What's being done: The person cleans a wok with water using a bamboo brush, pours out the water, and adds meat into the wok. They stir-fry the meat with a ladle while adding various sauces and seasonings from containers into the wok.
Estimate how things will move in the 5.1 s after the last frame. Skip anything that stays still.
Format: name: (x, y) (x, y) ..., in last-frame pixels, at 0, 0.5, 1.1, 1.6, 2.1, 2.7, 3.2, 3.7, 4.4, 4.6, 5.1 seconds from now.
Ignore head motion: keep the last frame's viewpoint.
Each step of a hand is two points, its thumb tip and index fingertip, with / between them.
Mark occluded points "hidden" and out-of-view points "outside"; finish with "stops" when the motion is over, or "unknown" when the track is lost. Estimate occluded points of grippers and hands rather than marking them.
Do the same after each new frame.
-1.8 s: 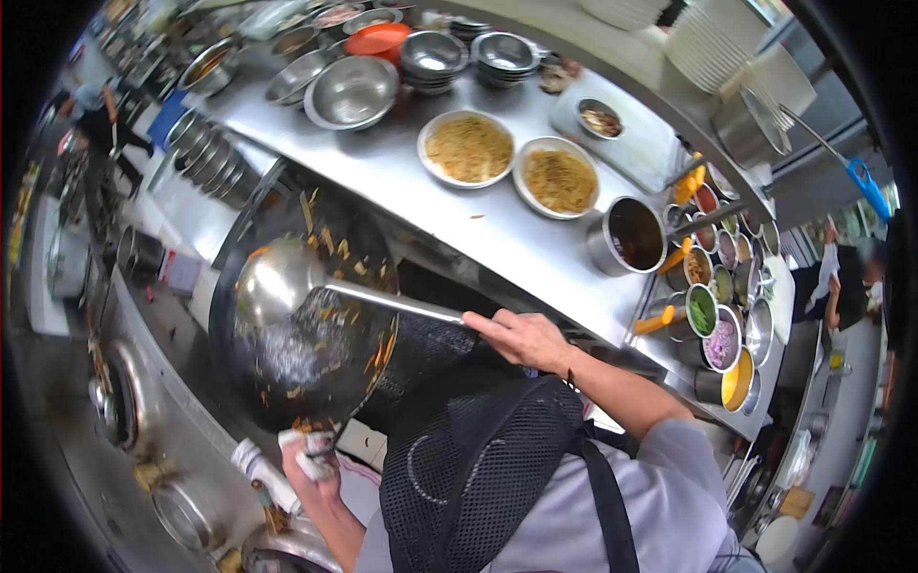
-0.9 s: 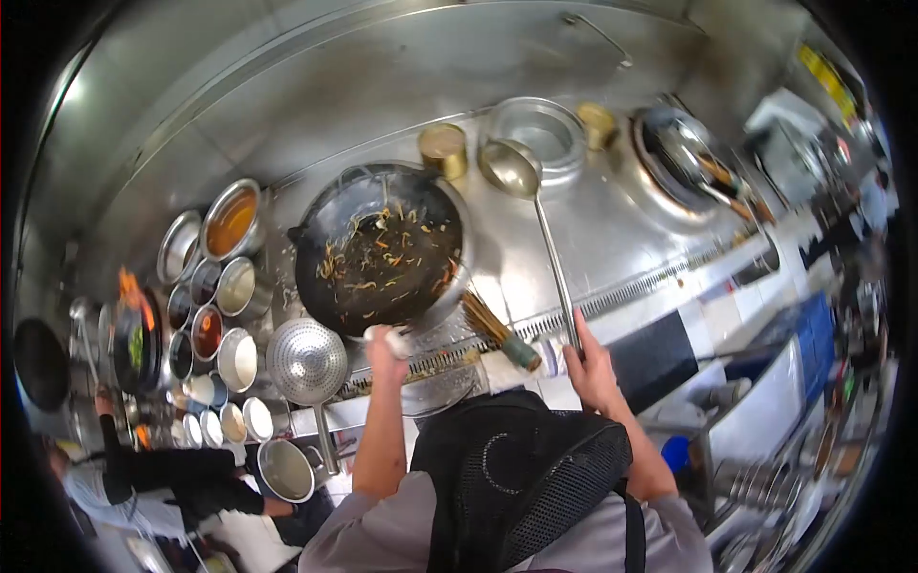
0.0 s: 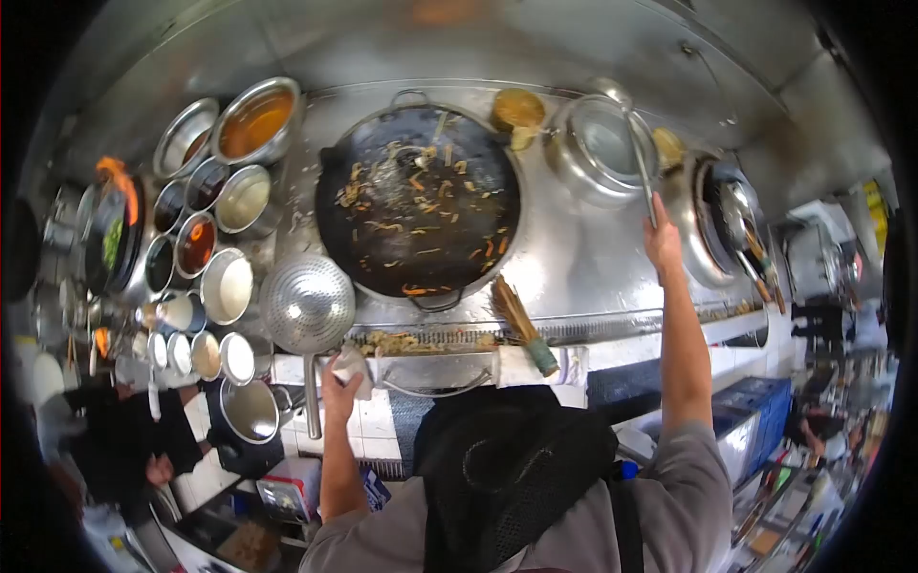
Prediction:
black wok: (417, 202) (417, 202) (421, 199) (423, 198) (432, 200) (437, 203) (425, 213) (425, 213) (421, 208) (413, 219) (420, 207)
steel ladle with wooden grip: (635, 146) (659, 216) (753, 168) (778, 188) (758, 191) (645, 193) (643, 234) (654, 192) (629, 219) (528, 257) (394, 254)
swivel faucet spout: (713, 79) (713, 79) (713, 79) (734, 89) (722, 87) stops
left hand: (361, 373)/(339, 352) (417, 283)/(396, 261) (489, 246)/(483, 236) (453, 278)/(444, 274) (458, 279)/(452, 278) (469, 284)/(459, 277) (489, 202)/(479, 198) (392, 333)/(385, 322) (455, 303)/(441, 308) (448, 323)/(425, 307) (310, 351)/(289, 341)
right hand: (646, 215)/(655, 188) (671, 242)/(673, 246) (742, 182)/(744, 172) (771, 210)/(779, 198) (749, 227)/(756, 210) (645, 205)/(642, 208) (687, 279)/(672, 261) (656, 238)/(663, 211) (676, 242)/(657, 244) (586, 266)/(555, 278) (504, 304)/(501, 285)

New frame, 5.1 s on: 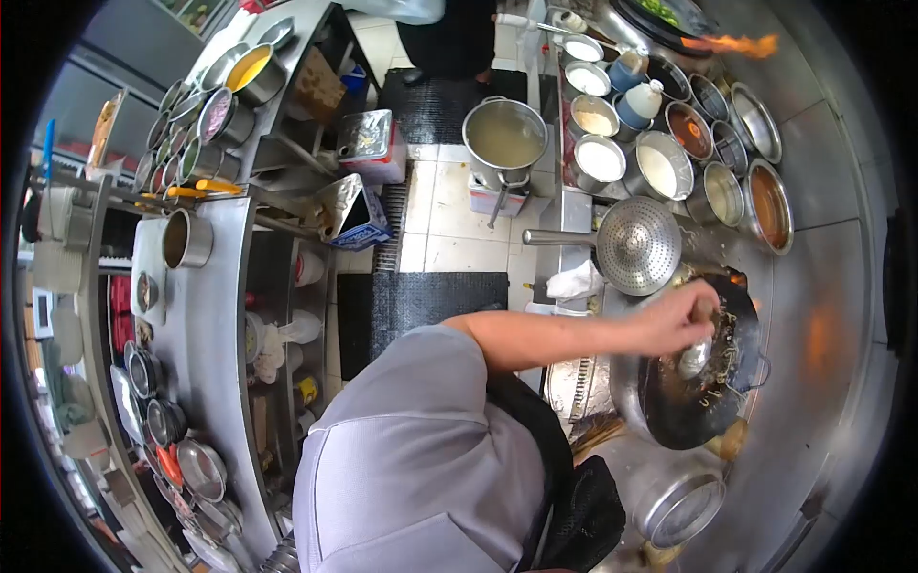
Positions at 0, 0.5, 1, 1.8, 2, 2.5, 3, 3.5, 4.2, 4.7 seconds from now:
steel ladle with wooden grip: (694, 358) (648, 361) (641, 387) (680, 384) (687, 377) (695, 346) (694, 415) (600, 495) (601, 471) (600, 469)
bamboo wok brush: (598, 437) (721, 416) (685, 378) (674, 354) (708, 362) (795, 460) (753, 568) (577, 567) (576, 488) (550, 522)
left hand: (709, 329)/(711, 300) (614, 354)/(609, 335) (617, 379)/(614, 366) (622, 355)/(619, 367) (626, 348)/(627, 362) (620, 333)/(621, 325) (607, 352)/(628, 342) (533, 451)/(555, 442) (547, 449)/(554, 443) (546, 450)/(552, 443)
right hand: (645, 450)/(650, 443) (694, 439)/(708, 432) (679, 410)/(693, 384) (668, 405)/(690, 384) (690, 397)/(715, 386) (774, 468)/(787, 479) outside (561, 568)/outside (551, 481)/(557, 487) (526, 507)/(532, 515)

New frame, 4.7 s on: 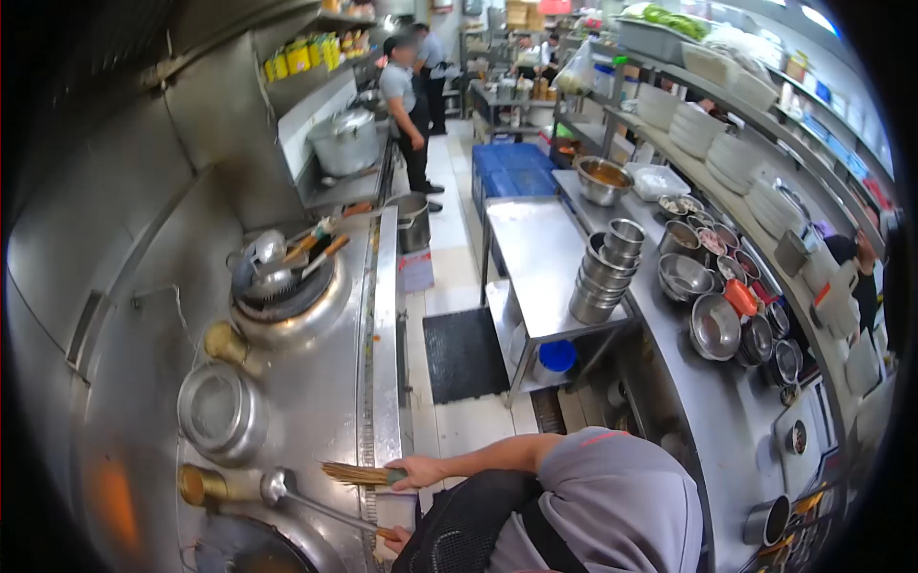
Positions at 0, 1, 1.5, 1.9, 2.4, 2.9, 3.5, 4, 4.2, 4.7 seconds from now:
steel ladle with wooden grip: (330, 511) (357, 512) (357, 512) (342, 498) (321, 461) (260, 401) (254, 432) (244, 393) (225, 397) (217, 406)
bamboo wok brush: (364, 474) (509, 508) (373, 551) (366, 532) stops
left hand: (390, 520)/(385, 522) (477, 551)/(471, 542) (389, 547)/(380, 545) (373, 521)/(359, 539) (367, 524)/(353, 536) (266, 494)/(246, 497) (211, 400)/(215, 413) (268, 457)/(271, 461) (310, 529)/(316, 530) outside
right hand: (395, 485)/(383, 463) (522, 532)/(525, 506) (380, 513)/(366, 499) (348, 506)/(320, 489) (327, 466)/(315, 454) (241, 401)/(242, 393) (251, 441)/(251, 436) (244, 395)/(239, 388) (223, 396)/(222, 400) (224, 414)/(210, 400)

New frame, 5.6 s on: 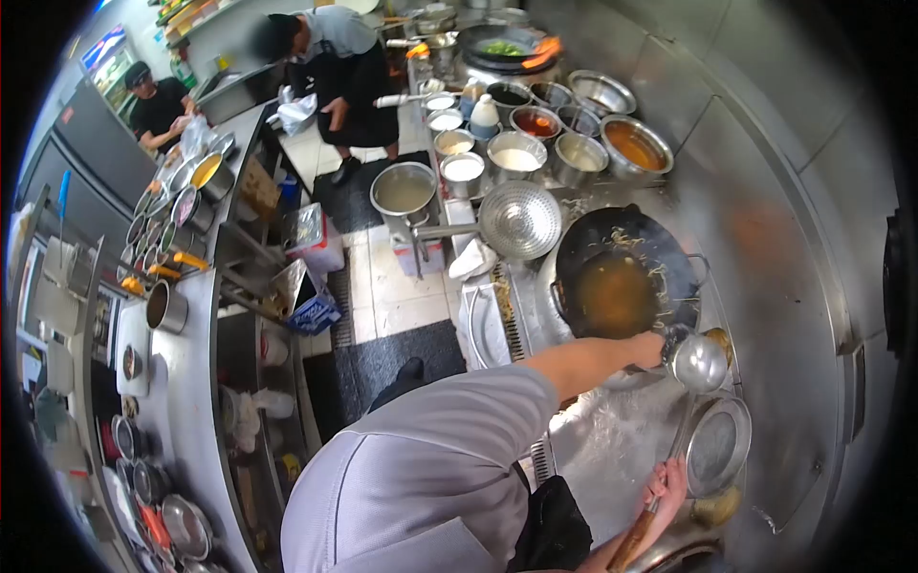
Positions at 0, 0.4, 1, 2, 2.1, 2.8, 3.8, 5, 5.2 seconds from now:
steel ladle with wooden grip: (677, 441) (676, 428) (617, 329) (569, 291) (568, 289) (576, 276) (578, 294) (608, 356) (584, 367)
bamboo wok brush: (534, 412) (534, 412) hidden (667, 320) (638, 286) (627, 293) (640, 303) (652, 394) (653, 414)
left hand: (655, 353)/(655, 352) (610, 277)/(610, 273) (545, 332)/(548, 323) (503, 264)/(510, 252) (506, 264)/(513, 254) (513, 267)/(541, 254) (492, 295)/(495, 277) (453, 327)/(483, 313) (446, 333)/(472, 324)
right hand: (678, 459)/(679, 451) (643, 443)/(668, 429) (582, 318)/(576, 323) (660, 337)/(653, 339) (627, 302)/(654, 298) (618, 309)/(634, 297) (639, 324)/(652, 292) (718, 395)/(759, 391) (651, 449)/(682, 438)

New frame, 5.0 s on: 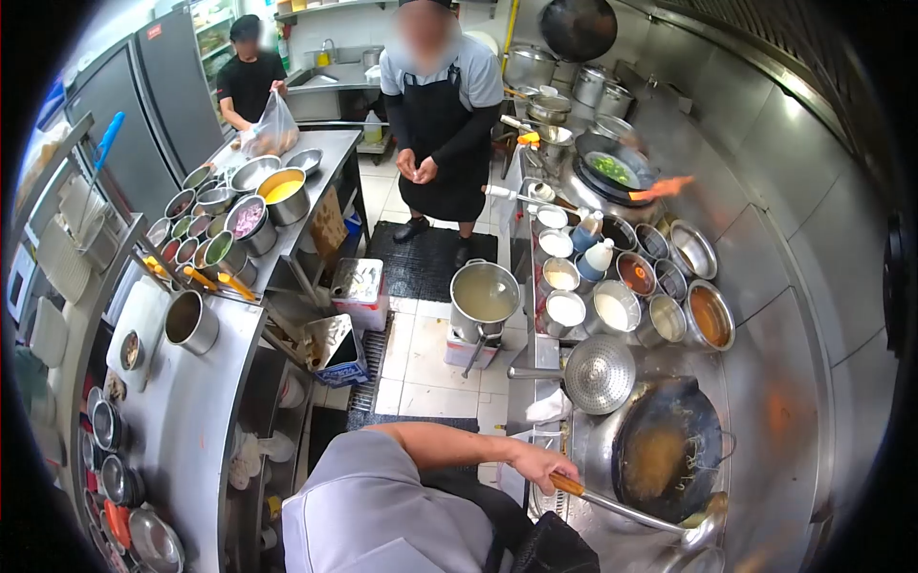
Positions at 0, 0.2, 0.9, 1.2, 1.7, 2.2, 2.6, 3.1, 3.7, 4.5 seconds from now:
steel ladle with wooden grip: (638, 516) (612, 517) (571, 553) (666, 538) stops
bamboo wok brush: (672, 560) outside outside (653, 521) (652, 475) (656, 444) (703, 467) (650, 486) (670, 418) (648, 418)
white cloth: (549, 407) (549, 407) (549, 407) (549, 407) (552, 409) (591, 413) (593, 451) (618, 467) (610, 467) (617, 455)
left hand: (546, 495)/(573, 487) (531, 493)/(554, 488) (493, 559)/(509, 558) (558, 449)/(565, 437) (548, 419)/(549, 395) (600, 412)/(598, 402) (608, 430)/(601, 436) (635, 452)/(624, 454) (623, 463)/(618, 456) (623, 466)/(621, 457)
right hand: (724, 572)/(749, 571) outside outside (639, 551)/(660, 542) (650, 502)/(666, 491) (648, 469)/(663, 462) (683, 482)/(701, 477) (648, 513)/(664, 499) (655, 442)/(660, 440) (647, 426)/(651, 429)

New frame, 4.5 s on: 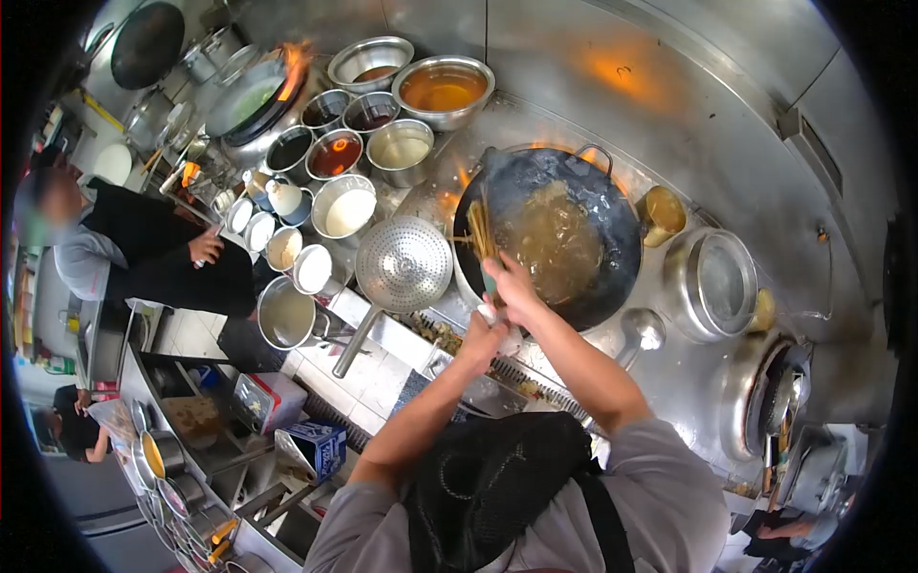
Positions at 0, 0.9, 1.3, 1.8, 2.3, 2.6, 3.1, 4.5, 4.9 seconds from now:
bamboo wok brush: (483, 244) (545, 218) (606, 261) (505, 269) (531, 263) (596, 236) (529, 293) (563, 234) (590, 280)
right hand: (488, 255)/(501, 243) (554, 250)/(563, 227) (611, 289)/(614, 255) (526, 292)/(528, 268) (552, 296)/(554, 268) (605, 269)/(605, 243) (557, 317)/(558, 295) (570, 265)/(575, 237) (599, 292)/(594, 270)

